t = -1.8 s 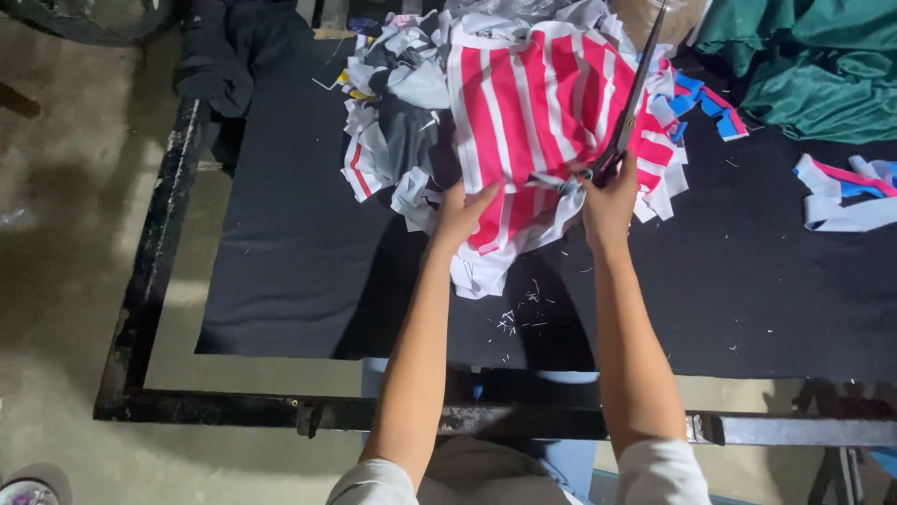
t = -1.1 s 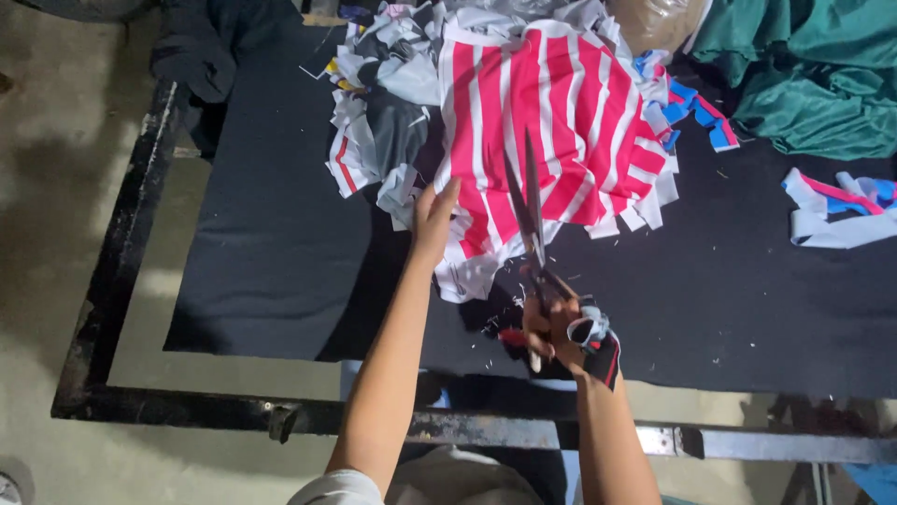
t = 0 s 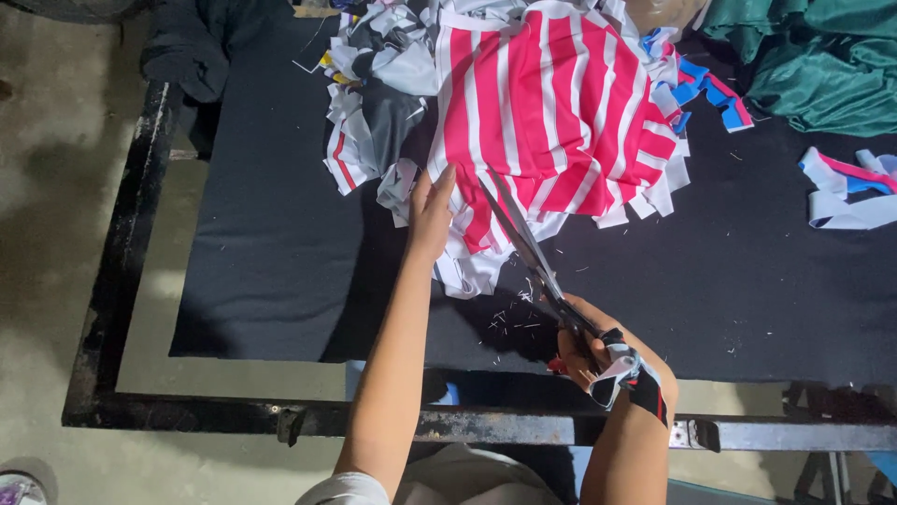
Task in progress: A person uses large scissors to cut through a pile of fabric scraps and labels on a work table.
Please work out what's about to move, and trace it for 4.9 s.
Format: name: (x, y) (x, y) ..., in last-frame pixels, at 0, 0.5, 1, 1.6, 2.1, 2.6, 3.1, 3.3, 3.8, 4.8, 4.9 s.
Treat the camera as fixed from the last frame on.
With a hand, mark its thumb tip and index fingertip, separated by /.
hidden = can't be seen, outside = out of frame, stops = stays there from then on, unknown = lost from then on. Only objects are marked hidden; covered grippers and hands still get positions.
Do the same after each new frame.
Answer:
large tailor's scissors: (544, 276) (536, 277) (519, 259) (517, 251) stops
left hand: (461, 168)/(455, 158) (460, 168)/(459, 158) (476, 177)/(466, 171) (507, 179)/(487, 175) (508, 174)/(488, 173) (513, 188)/(493, 182) (507, 186)/(491, 182) (501, 186)/(486, 182) (500, 189)/(489, 189) (504, 192)/(481, 190) (498, 185)/(476, 189)
right hand: (547, 358)/(532, 309) (563, 352)/(532, 297) (519, 337)/(516, 272) (516, 312)/(514, 265) (519, 308)/(516, 262) (524, 306)/(517, 262) (518, 298)/(512, 265) stops

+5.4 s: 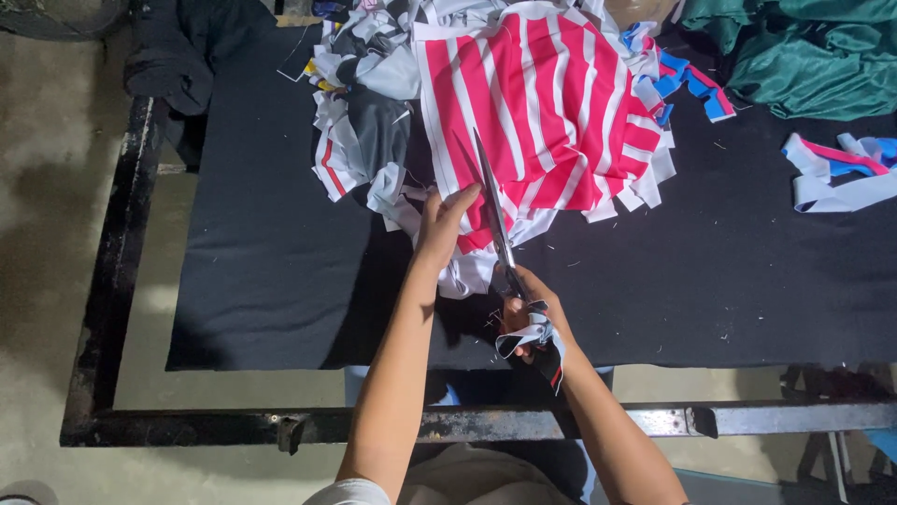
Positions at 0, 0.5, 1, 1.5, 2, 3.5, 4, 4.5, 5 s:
left hand: (496, 189)/(475, 189) (493, 188)/(476, 187) (490, 192)/(476, 192) (487, 195)/(470, 195) (493, 189)/(477, 188) (482, 189)/(472, 209) (483, 187)/(476, 201) (483, 191)/(474, 204) (479, 191)/(471, 208)
right hand: (504, 298)/(496, 268) (503, 298)/(496, 269) (501, 299)/(493, 271) (502, 293)/(496, 287) (505, 298)/(495, 277) (505, 296)/(504, 259) stops

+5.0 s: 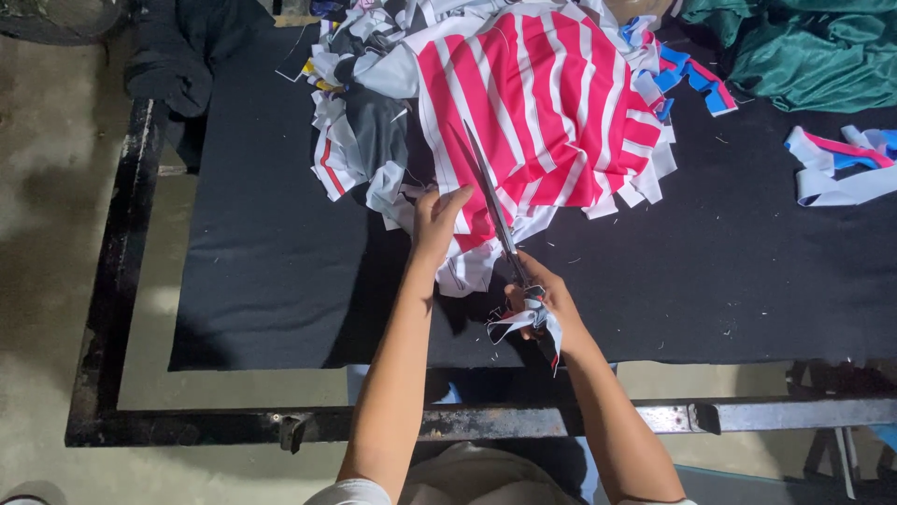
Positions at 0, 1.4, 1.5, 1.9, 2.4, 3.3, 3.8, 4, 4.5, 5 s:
large tailor's scissors: (506, 241) (506, 241) (504, 241) (505, 241) (504, 242) (498, 239) (495, 219) stops
left hand: (477, 188)/(470, 205) (471, 173)/(452, 185) (459, 169)/(439, 189) (467, 173)/(461, 172) (452, 179)/(445, 177) (450, 184)/(439, 182) (455, 179)/(451, 180) (452, 182)/(450, 185) (458, 183)/(454, 188) (460, 181)/(455, 183)
right hand: (507, 289)/(503, 254) (505, 287)/(496, 258) (505, 287)/(493, 263) (506, 286)/(501, 255) (507, 284)/(500, 255) (504, 284)/(496, 252) (497, 258)/(484, 238) (492, 261)/(482, 236) stops

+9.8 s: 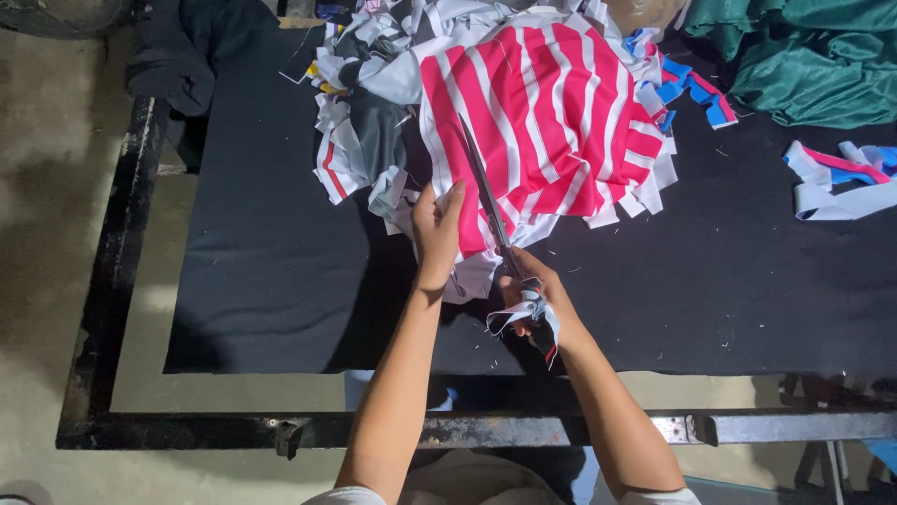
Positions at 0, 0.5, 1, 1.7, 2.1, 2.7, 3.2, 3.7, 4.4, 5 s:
large tailor's scissors: (500, 237) (500, 238) (511, 256) (671, 184) (661, 197) (680, 225) stops
pink and white striped fabric: (534, 132) (535, 132) (533, 133) (540, 131) (541, 133) (543, 137) (555, 154) (557, 161) (549, 172) (534, 184)
left hand: (461, 193)/(456, 187) (459, 194)/(454, 188) (457, 189)/(451, 183) (450, 133)/(446, 147) (451, 141)/(450, 155) (473, 165)/(479, 164) (493, 129)/(475, 145) (390, 152)/(398, 111) (483, 209)/(458, 243) (493, 216)/(495, 174)
right hand: (500, 280)/(491, 252) (500, 280)/(490, 253) (513, 299)/(505, 263) (626, 214)/(666, 191) (618, 241)/(666, 220) (566, 226)/(571, 194) (532, 230)/(514, 207) (690, 179)/(684, 151) (576, 256)/(563, 236) (544, 273)/(636, 109)

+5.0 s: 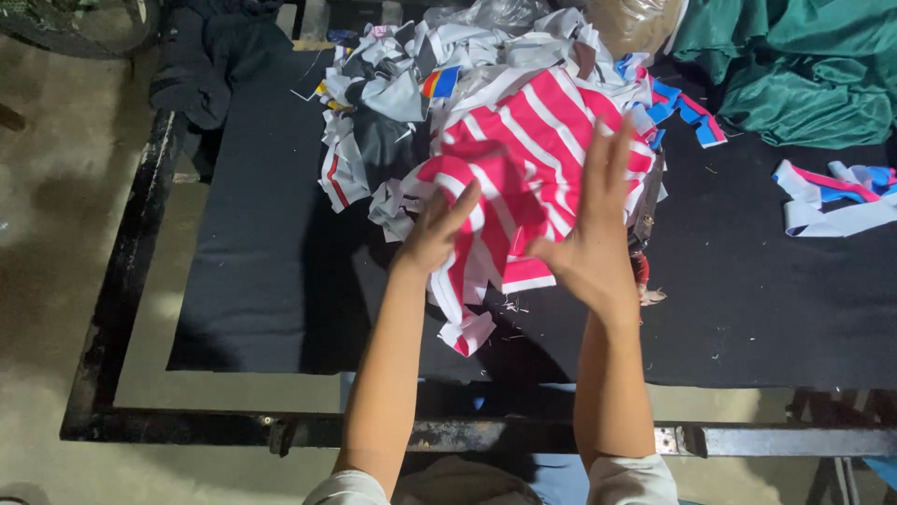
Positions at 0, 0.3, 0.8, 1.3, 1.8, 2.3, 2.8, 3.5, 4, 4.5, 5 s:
pink and white striped fabric: (519, 189) (539, 187) (546, 189) (537, 195) (536, 224) (535, 122) (535, 142) (549, 147) (539, 149) stops
left hand: (480, 219)/(482, 179) (549, 245)/(527, 240) (546, 238)/(526, 252) (506, 224)/(502, 238) (483, 260)/(478, 263) (454, 81)/(433, 53) (480, 186)/(445, 172) (480, 199)/(451, 192) (465, 193)/(462, 191) (472, 192)/(458, 193) (474, 186)/(459, 186)
right hand: (514, 262)/(600, 115) (497, 207)/(623, 121) (501, 206)/(561, 134) (563, 174)/(546, 140) (553, 218)/(538, 209) (613, 54)/(655, 5) (536, 182)/(541, 173) (548, 224)/(555, 222) (601, 247)/(629, 257) (603, 267)/(632, 258) (599, 233)/(594, 230)

